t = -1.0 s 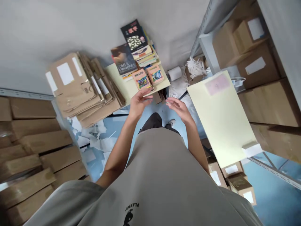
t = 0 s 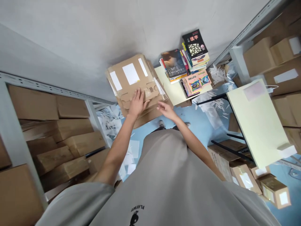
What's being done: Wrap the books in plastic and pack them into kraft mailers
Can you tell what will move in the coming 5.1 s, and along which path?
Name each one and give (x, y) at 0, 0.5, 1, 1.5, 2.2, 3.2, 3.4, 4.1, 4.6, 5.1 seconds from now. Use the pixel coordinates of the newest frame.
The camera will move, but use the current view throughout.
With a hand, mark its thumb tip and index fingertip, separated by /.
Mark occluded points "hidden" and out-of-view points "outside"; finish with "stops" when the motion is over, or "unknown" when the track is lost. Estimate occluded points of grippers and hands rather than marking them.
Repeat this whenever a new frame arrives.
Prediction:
brown cardboard box with white labels: (132, 78) (118, 44) (197, 64) (273, 112) (283, 116) (281, 118) (282, 120) (280, 120) (285, 120) (280, 120)
left hand: (150, 99)/(144, 91) (106, 73)/(106, 73) (185, 66)/(180, 67) (273, 91)/(254, 94) (272, 102)/(265, 99) (282, 105)/(267, 104) (278, 109)/(266, 106) (276, 109)/(264, 106) (279, 115)/(271, 111) (270, 111)/(276, 107)
right hand: (153, 107)/(154, 102) (152, 107)/(153, 103) (226, 95)/(222, 91) (291, 129)/(283, 125) (289, 130)/(283, 134) (297, 129)/(282, 126) outside/(284, 125) (294, 130)/(283, 129) (290, 132)/(281, 128) (287, 130)/(290, 129)

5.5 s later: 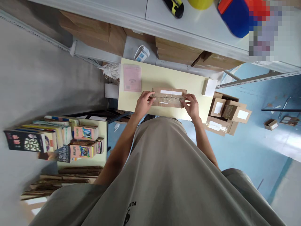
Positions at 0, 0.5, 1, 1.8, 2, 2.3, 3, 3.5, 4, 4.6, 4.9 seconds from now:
orange and blue tape dispenser: (239, 14) (239, 14) (239, 14) (237, 8) (206, 52) (174, 86) (151, 97) (149, 102) (144, 103) (153, 110) (152, 107)
left hand: (154, 98)/(155, 94) (154, 97)/(155, 93) (154, 97)/(154, 93) (191, 67)/(196, 63) (180, 82)/(179, 80) (166, 100)/(163, 98) (138, 98)/(139, 84) (133, 103)/(140, 95) (128, 103)/(135, 96) (136, 105)/(142, 103) (136, 105)/(140, 101)
right hand: (181, 100)/(181, 96) (182, 97)/(180, 95) (182, 98)/(180, 96) (232, 12)/(237, 21) (197, 62)/(200, 58) (166, 96)/(168, 90) (151, 106)/(162, 101) (150, 112)/(161, 108) (147, 113)/(157, 108) (155, 117)/(160, 107) (153, 116)/(158, 105)

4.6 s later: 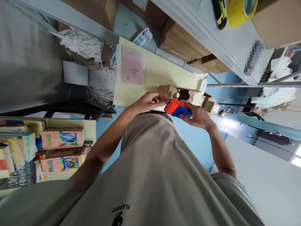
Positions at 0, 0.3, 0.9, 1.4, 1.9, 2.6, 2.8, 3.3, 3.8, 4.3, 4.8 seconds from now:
orange and blue tape dispenser: (179, 109) (180, 107) (182, 112) (181, 111) (190, 100) (186, 98) (187, 99) (184, 104) (188, 103) (184, 101) (189, 95)
left hand: (168, 104)/(167, 102) (166, 105)/(167, 100) (169, 106)/(166, 104) (175, 104)/(168, 105) (168, 89)/(163, 92) (165, 90)/(161, 89) (168, 97)/(164, 87) (175, 107)/(180, 89) (173, 104)/(175, 95) (171, 101)/(174, 94) (170, 98)/(167, 86)
right hand: (178, 115)/(180, 106) (180, 114)/(181, 104) (181, 120)/(184, 111) (180, 117)/(185, 111) (187, 102)/(200, 107) (181, 98)/(192, 103) (184, 100)/(194, 104) (181, 104)/(190, 106) (184, 103)/(194, 106) (182, 103)/(192, 104) (187, 96)/(191, 95)

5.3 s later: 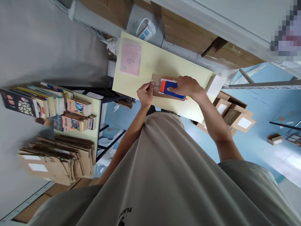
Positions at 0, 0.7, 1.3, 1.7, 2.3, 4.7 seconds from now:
brown cardboard box with white labels: (166, 85) (163, 91) (164, 93) (167, 90) (161, 86) (161, 86)
orange and blue tape dispenser: (172, 89) (201, 100) (188, 100) (189, 103) (219, 66) (262, 2)
left hand: (155, 81)/(156, 86) (146, 85)/(148, 87) (150, 85)/(150, 90) (151, 82)/(151, 86) (211, 77)/(213, 69) (146, 85)/(148, 81)
right hand: (168, 90)/(175, 86) (196, 101)/(205, 103) (187, 101)/(191, 101) (187, 105)/(191, 107) (213, 79)/(219, 78) (176, 96)/(177, 94)

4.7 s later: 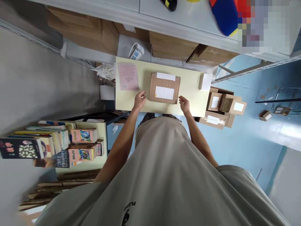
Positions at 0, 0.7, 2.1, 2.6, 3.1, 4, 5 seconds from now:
pink book in plastic sleeve: (128, 77) (128, 77) (127, 77) (131, 79) (128, 72) (170, 81) (168, 95)
left hand: (147, 96)/(147, 92) (143, 83)/(145, 80) unknown
right hand: (177, 98)/(176, 97) (182, 90)/(180, 86) (128, 80)/(132, 80) unknown

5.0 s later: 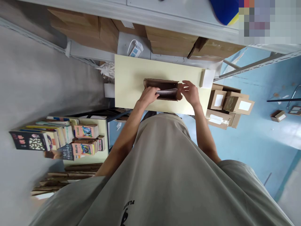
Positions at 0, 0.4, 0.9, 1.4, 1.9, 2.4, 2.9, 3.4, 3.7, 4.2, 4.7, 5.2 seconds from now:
orange and blue tape dispenser: (227, 9) (227, 9) (227, 9) (227, 9) (227, 9) (227, 9) (227, 9) (227, 9) (227, 9) outside (162, 80) (144, 94)
pink book in plastic sleeve: (166, 93) (162, 87) (162, 87) (162, 87) (162, 87) (162, 87) (162, 87) (162, 87) (162, 87) (162, 87) (162, 87) hidden
left hand: (157, 95)/(161, 91) (145, 90)/(145, 83) (152, 92)/(152, 83) (153, 92)/(151, 86) (151, 89)/(149, 80) (152, 90)/(152, 84) (149, 85)/(151, 83) (151, 77)/(153, 74) (169, 43)/(177, 32) (176, 46)/(180, 36) (156, 92)/(156, 93) (131, 79)/(139, 87)
right hand: (178, 88)/(180, 82) (181, 94)/(180, 88) (173, 92)/(173, 87) (171, 93)/(174, 89) (172, 89)/(175, 82) (174, 90)/(174, 88) (174, 88)/(174, 88) (177, 81)/(175, 81) (210, 16)/outside (205, 18)/(212, 11) (156, 88)/(163, 87) (142, 103)/(155, 98)

